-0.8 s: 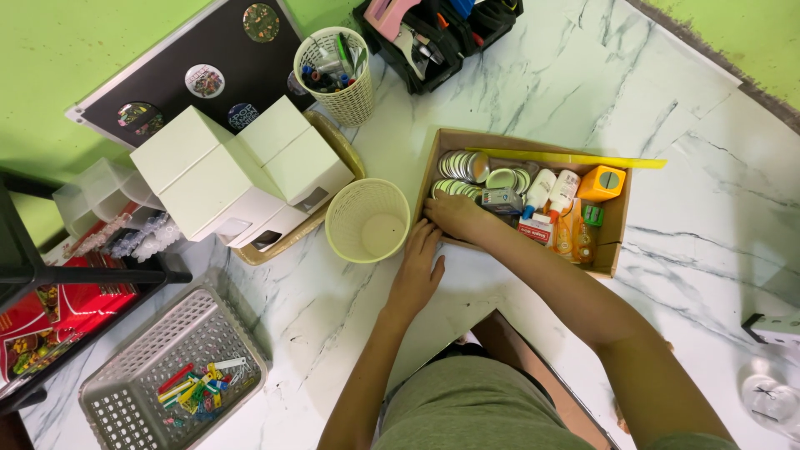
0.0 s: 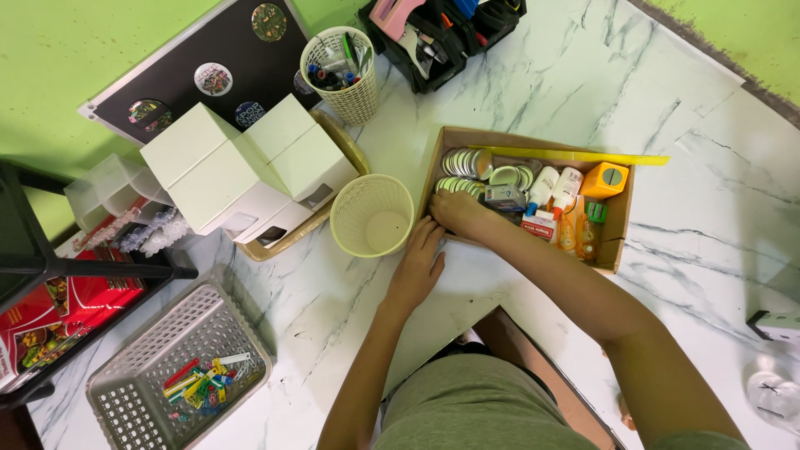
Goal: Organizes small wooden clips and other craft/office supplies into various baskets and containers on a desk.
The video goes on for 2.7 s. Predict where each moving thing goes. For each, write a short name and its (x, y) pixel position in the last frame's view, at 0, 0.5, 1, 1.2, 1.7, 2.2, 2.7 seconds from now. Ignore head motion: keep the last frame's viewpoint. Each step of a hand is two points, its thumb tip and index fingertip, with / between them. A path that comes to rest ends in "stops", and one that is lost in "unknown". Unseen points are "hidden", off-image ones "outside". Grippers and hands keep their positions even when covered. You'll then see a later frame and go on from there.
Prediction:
small silver metal clips: hidden hidden (453, 218) (445, 194) (365, 225) stops
left hand: (442, 256)/(442, 227) (441, 256)/(444, 227) (440, 257)/(443, 235) (409, 252)/(414, 239) (394, 244)/(348, 230) (388, 249)/(352, 241) (390, 244)/(359, 236)
right hand: (442, 216)/(442, 212) (463, 223)/(441, 210) (471, 228)/(458, 207) (454, 216)/(445, 184) (381, 235)/(366, 215) (386, 242)/(379, 235) (369, 219)/(362, 204)

